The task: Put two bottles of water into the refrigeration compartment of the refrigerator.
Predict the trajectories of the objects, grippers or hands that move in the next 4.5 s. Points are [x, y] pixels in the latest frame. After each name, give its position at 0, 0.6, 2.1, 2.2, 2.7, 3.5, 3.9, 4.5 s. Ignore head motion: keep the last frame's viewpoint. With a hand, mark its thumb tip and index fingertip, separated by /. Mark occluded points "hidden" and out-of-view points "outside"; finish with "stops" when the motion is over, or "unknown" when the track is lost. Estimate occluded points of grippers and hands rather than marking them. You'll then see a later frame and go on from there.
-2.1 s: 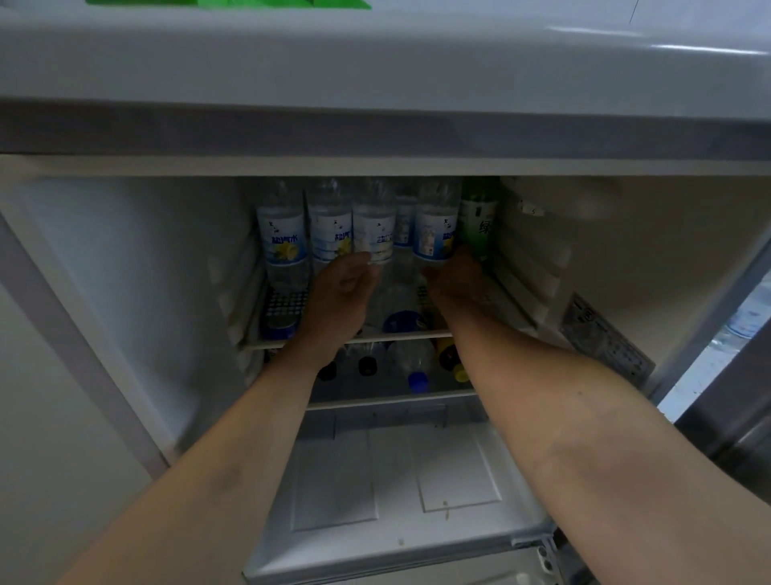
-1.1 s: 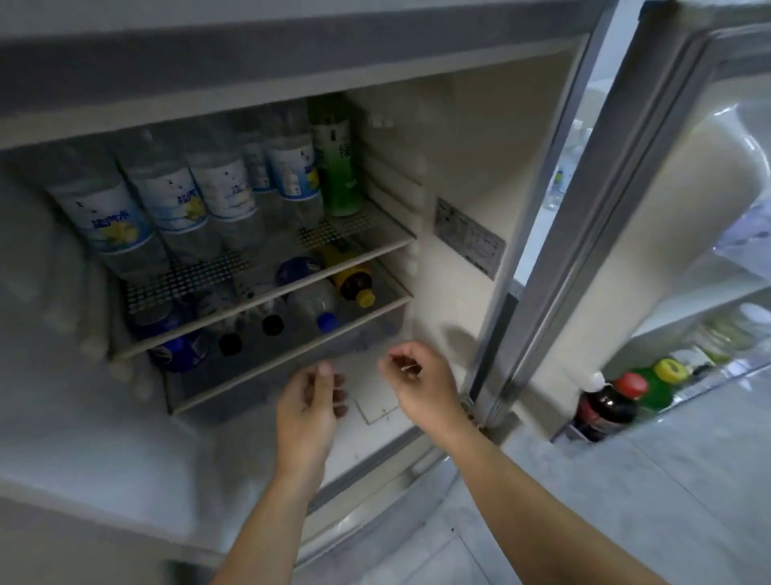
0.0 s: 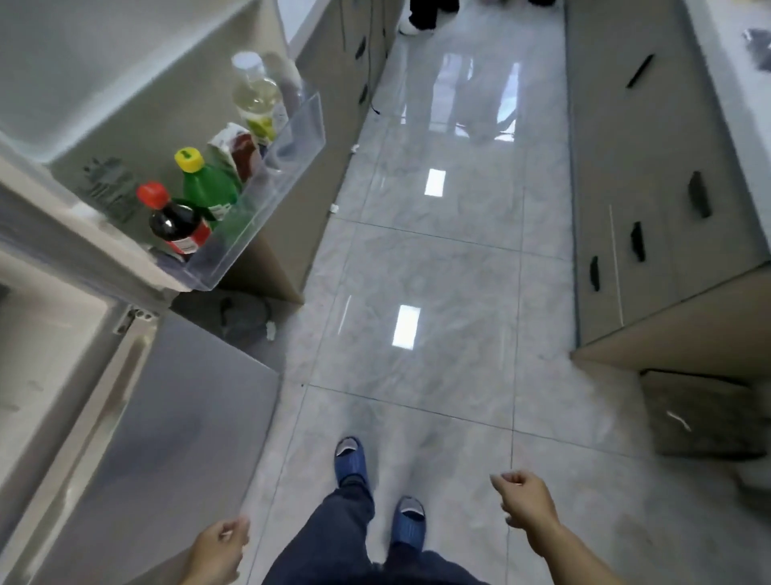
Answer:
left hand: [246, 520]/[245, 536] [332, 338]/[333, 345] [386, 160]/[390, 164] [385, 147]/[390, 150] [402, 141]/[408, 146] [298, 83]/[299, 86] outside outside
right hand: [494, 482]/[503, 495] [512, 467]/[514, 480] [525, 150]/[533, 146] [522, 142]/[532, 138] [454, 85]/[461, 82] [304, 24]/[307, 23] outside outside

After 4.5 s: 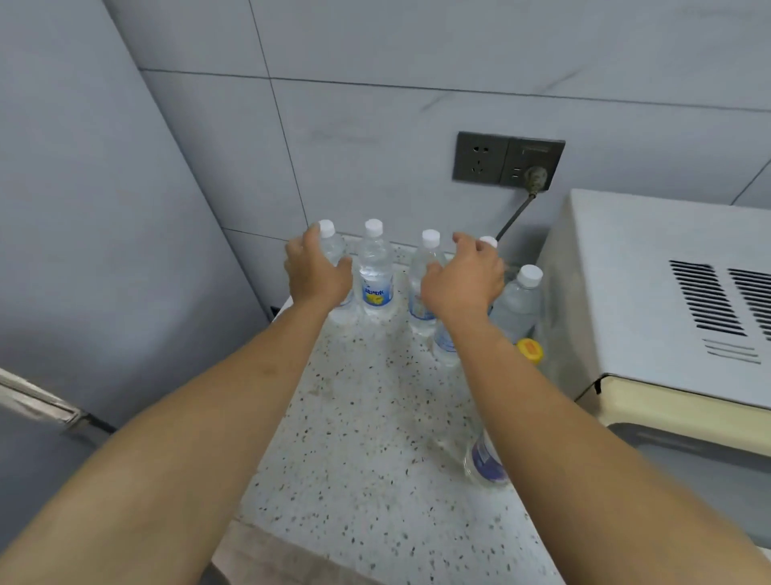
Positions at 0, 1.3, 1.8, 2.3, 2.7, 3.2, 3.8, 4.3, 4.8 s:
clear water bottle with white cap: [336, 277] [325, 399] [329, 387] [300, 552] outside outside hidden outside outside
clear water bottle with white cap: [451, 328] [402, 387] [408, 385] [410, 464] outside outside outside outside outside
left hand: [345, 255]/[316, 227] [355, 388]/[326, 349] [365, 408]/[334, 374] [349, 537]/[315, 497] outside outside outside outside outside
right hand: [436, 262]/[459, 235] [378, 375]/[399, 348] [368, 405]/[402, 372] [380, 527]/[398, 480] outside outside outside outside outside

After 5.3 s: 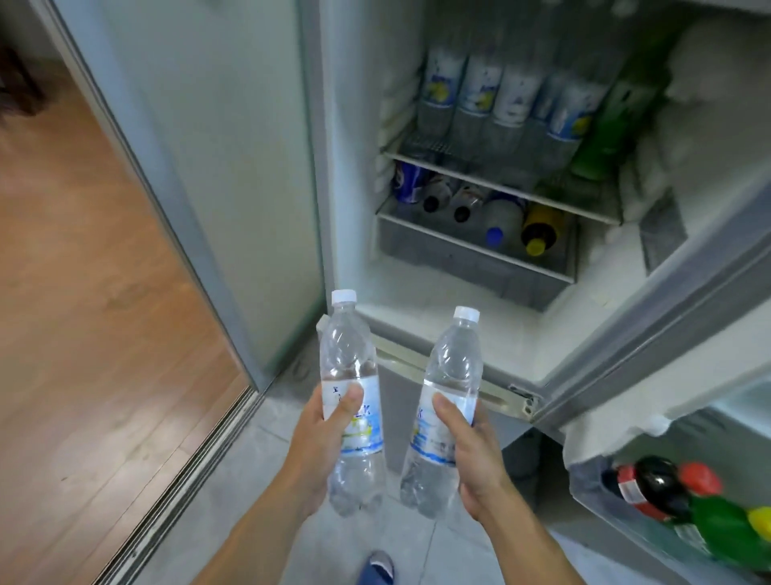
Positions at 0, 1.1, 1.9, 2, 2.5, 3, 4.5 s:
clear water bottle with white cap: [352, 408] [447, 88] [434, 84] [434, 84] [428, 84] [424, 88] hidden
clear water bottle with white cap: [443, 414] [530, 110] [478, 103] [478, 103] [466, 97] [464, 99] hidden
left hand: [361, 392]/[361, 381] [466, 85]/[446, 67] [442, 96]/[420, 52] [441, 95]/[421, 61] [433, 104]/[427, 85] [410, 146]/[407, 121] [355, 524]/[365, 514]
right hand: [433, 406]/[433, 389] [511, 100]/[539, 91] [454, 111]/[492, 100] [457, 115]/[489, 107] [445, 110]/[475, 100] [457, 116]/[476, 111] outside

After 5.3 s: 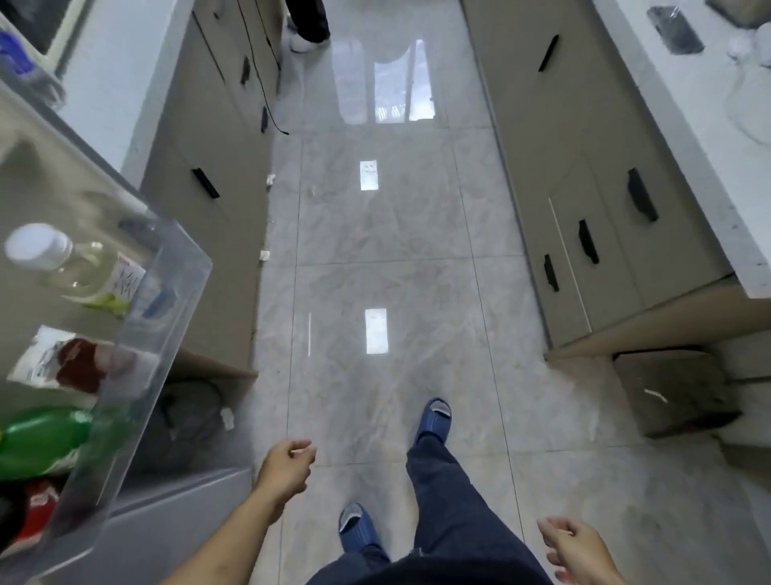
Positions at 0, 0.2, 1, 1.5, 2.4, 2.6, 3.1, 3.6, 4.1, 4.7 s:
left hand: [311, 449]/[311, 447] [319, 417]/[318, 417] [312, 334]/[313, 344] [293, 209]/[295, 209] [329, 223]/[333, 223] [319, 232]/[323, 221] [139, 148]/[132, 146] outside outside outside
right hand: [536, 527]/[544, 534] [540, 441]/[548, 447] [492, 239]/[498, 244] [455, 172]/[465, 171] [321, 109]/[329, 110] [298, 109]/[304, 110] [141, 95]/[143, 98] outside outside outside

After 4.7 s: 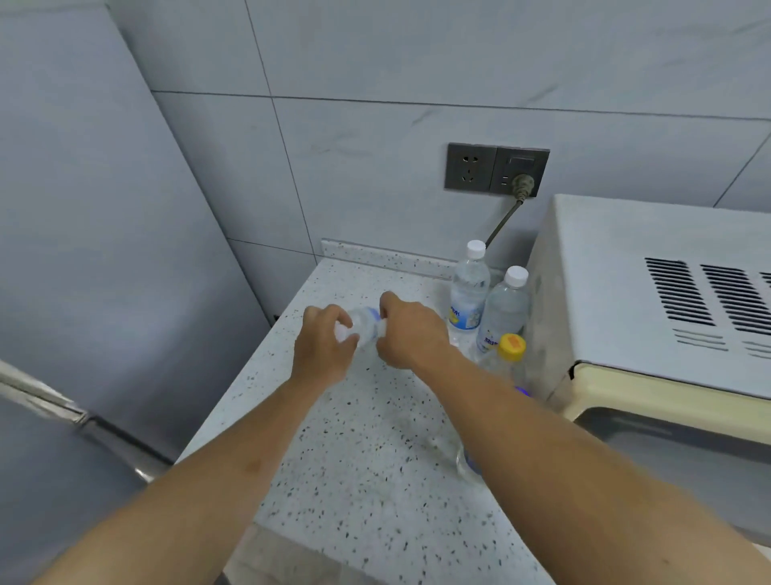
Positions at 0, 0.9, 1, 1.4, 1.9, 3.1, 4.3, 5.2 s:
clear water bottle with white cap and blue lemon label: [357, 328] [318, 450] [320, 445] [303, 464] outside hidden outside outside
clear water bottle with white cap and blue lemon label: [384, 328] [408, 439] [413, 438] [417, 446] outside outside outside outside
left hand: [355, 336]/[349, 326] [335, 469]/[305, 419] [339, 482]/[309, 429] [320, 502]/[303, 473] outside unknown
right hand: [389, 339]/[388, 317] [357, 481]/[397, 425] [358, 485]/[401, 436] [368, 489]/[397, 455] outside outside outside outside

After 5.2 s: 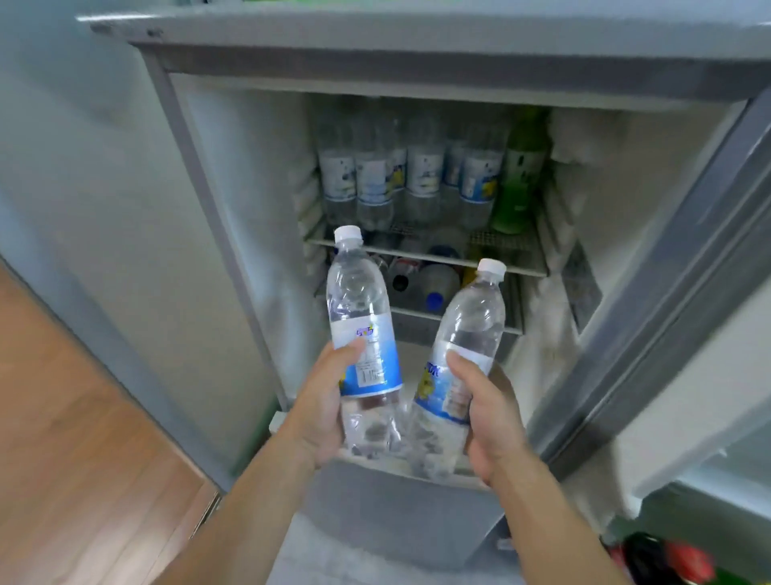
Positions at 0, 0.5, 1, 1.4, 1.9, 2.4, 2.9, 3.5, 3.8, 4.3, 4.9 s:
clear water bottle with white cap and blue lemon label: [364, 345] [381, 192] [406, 175] [399, 183] [407, 180] [407, 181] [407, 181] hidden hidden hidden hidden
clear water bottle with white cap and blue lemon label: [458, 372] [468, 205] [451, 182] [449, 187] [448, 183] [447, 183] [447, 183] hidden hidden hidden hidden
left hand: [370, 349]/[379, 346] [399, 199]/[379, 180] [421, 188]/[399, 163] [414, 217]/[386, 191] [411, 212]/[389, 195] [392, 213]/[390, 208] [406, 258]/[405, 244] [473, 553]/[479, 539] outside outside outside
right hand: [440, 362]/[444, 353] [451, 194]/[473, 189] [433, 173]/[467, 165] [427, 221]/[462, 209] [430, 211]/[469, 199] [429, 209]/[471, 194] [451, 235]/[456, 225] outside outside outside outside

